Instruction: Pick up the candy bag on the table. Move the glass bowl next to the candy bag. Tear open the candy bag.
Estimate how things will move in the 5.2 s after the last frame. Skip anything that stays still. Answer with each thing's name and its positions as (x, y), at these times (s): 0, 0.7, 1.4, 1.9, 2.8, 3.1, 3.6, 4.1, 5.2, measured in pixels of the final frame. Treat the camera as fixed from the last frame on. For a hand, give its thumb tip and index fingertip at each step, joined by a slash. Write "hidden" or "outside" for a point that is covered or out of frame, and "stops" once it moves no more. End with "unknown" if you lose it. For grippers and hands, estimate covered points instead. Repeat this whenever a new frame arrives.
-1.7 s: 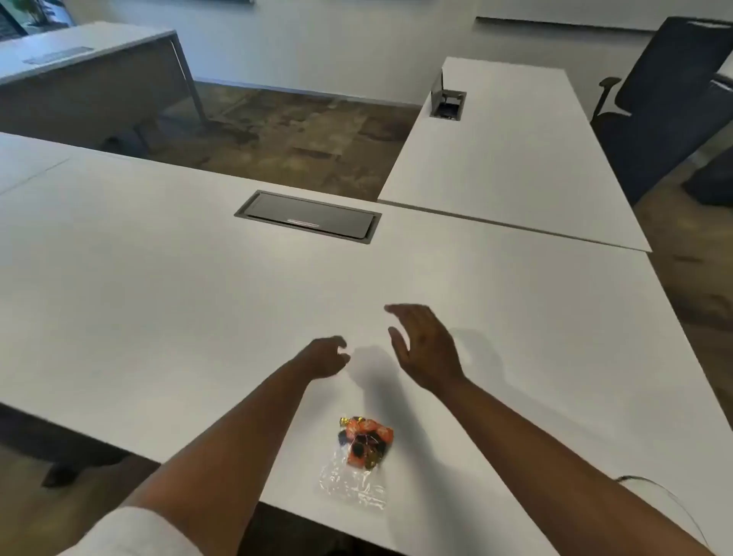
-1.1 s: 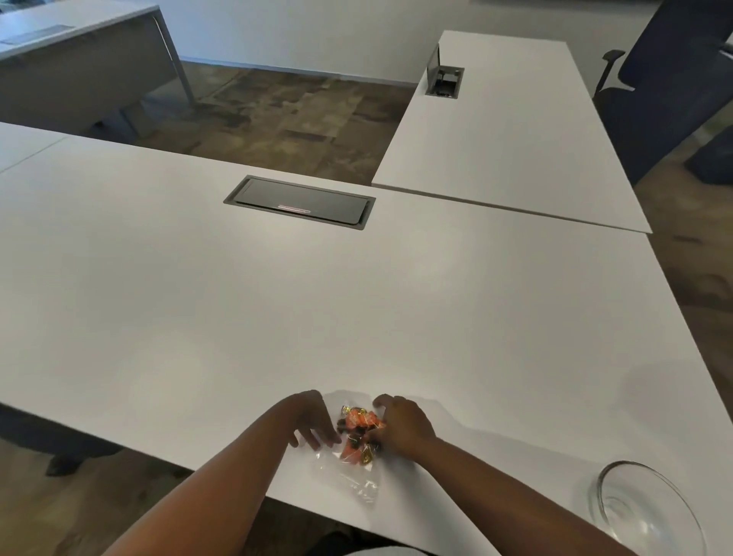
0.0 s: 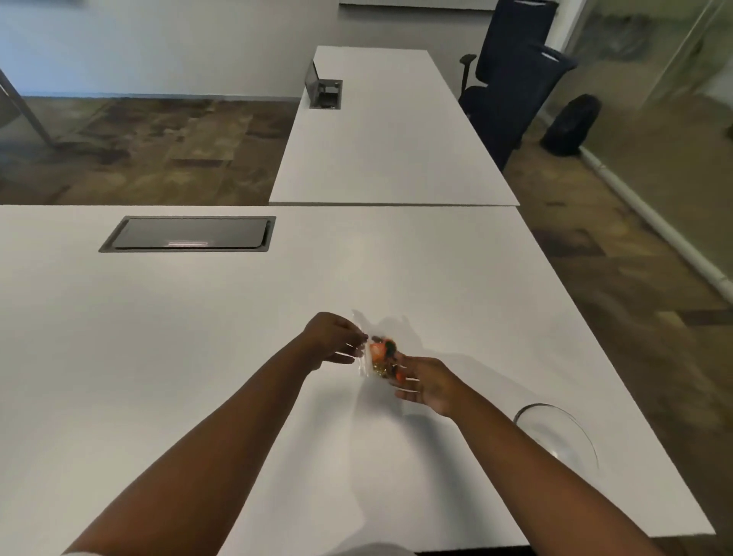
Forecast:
clear plastic candy bag: (379, 355) (369, 351) (361, 353) (358, 352) (380, 336) (382, 338) (390, 332) (398, 333) (393, 321)
clear glass bowl: (557, 440) (557, 450) (462, 402) (442, 398) stops
left hand: (361, 339)/(362, 342) (363, 333)/(365, 336) (348, 332)/(352, 338) (350, 334)/(352, 337) (374, 291)/(380, 314) (388, 297)/(381, 317) (383, 303)/(386, 312) (388, 304)/(391, 313) (374, 302)/(375, 309)
right hand: (392, 356)/(390, 366) (552, 428)/(542, 411) (484, 402)/(477, 404) (466, 391)/(462, 389) (384, 310)/(381, 327) (386, 313)/(381, 319) (377, 313)/(387, 314) (388, 310)/(388, 312) (412, 306)/(412, 307)

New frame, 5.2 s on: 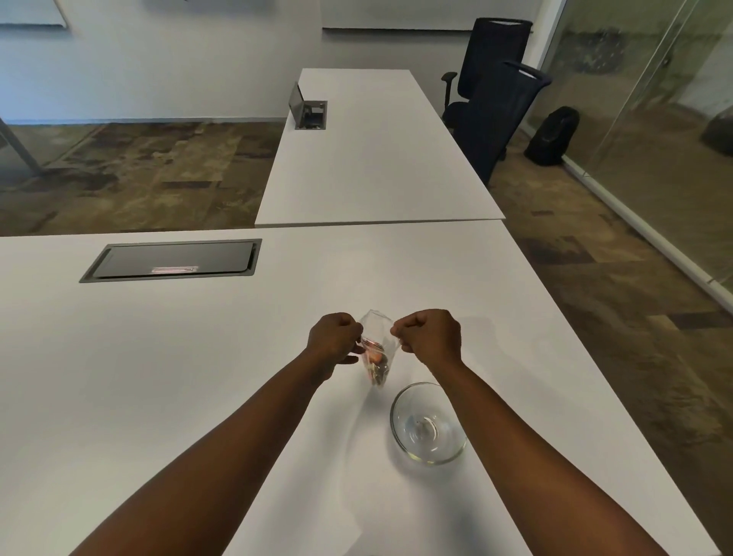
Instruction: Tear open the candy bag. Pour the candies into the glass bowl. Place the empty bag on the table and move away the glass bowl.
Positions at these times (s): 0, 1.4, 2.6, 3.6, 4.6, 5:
clear plastic candy bag: (377, 347) (438, 369) (436, 392) (438, 386) (354, 420) (351, 438)
left hand: (357, 327)/(357, 336) (414, 360)/(413, 354) (401, 413)/(400, 410) (415, 414)/(412, 392) (351, 431)/(353, 434) (356, 450)/(343, 458)
right hand: (396, 330)/(396, 331) (442, 376)/(437, 356) (455, 389)/(446, 380) (441, 370)/(438, 370) (450, 407)/(438, 390) (446, 407)/(438, 397)

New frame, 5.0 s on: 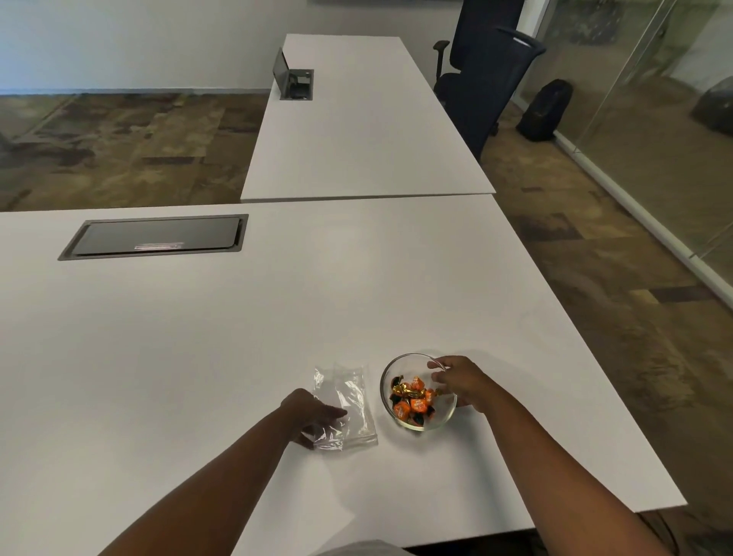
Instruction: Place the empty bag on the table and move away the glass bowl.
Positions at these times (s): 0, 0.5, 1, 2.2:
clear glass bowl: (418, 393) (417, 389) (394, 332) (384, 263)
left hand: (348, 419)/(335, 427) (349, 356)/(341, 384) (362, 310)/(384, 327) (356, 258)/(368, 270)
right hand: (435, 376)/(427, 367) (436, 371)/(423, 373) (411, 316)/(405, 322) (412, 259)/(399, 260)

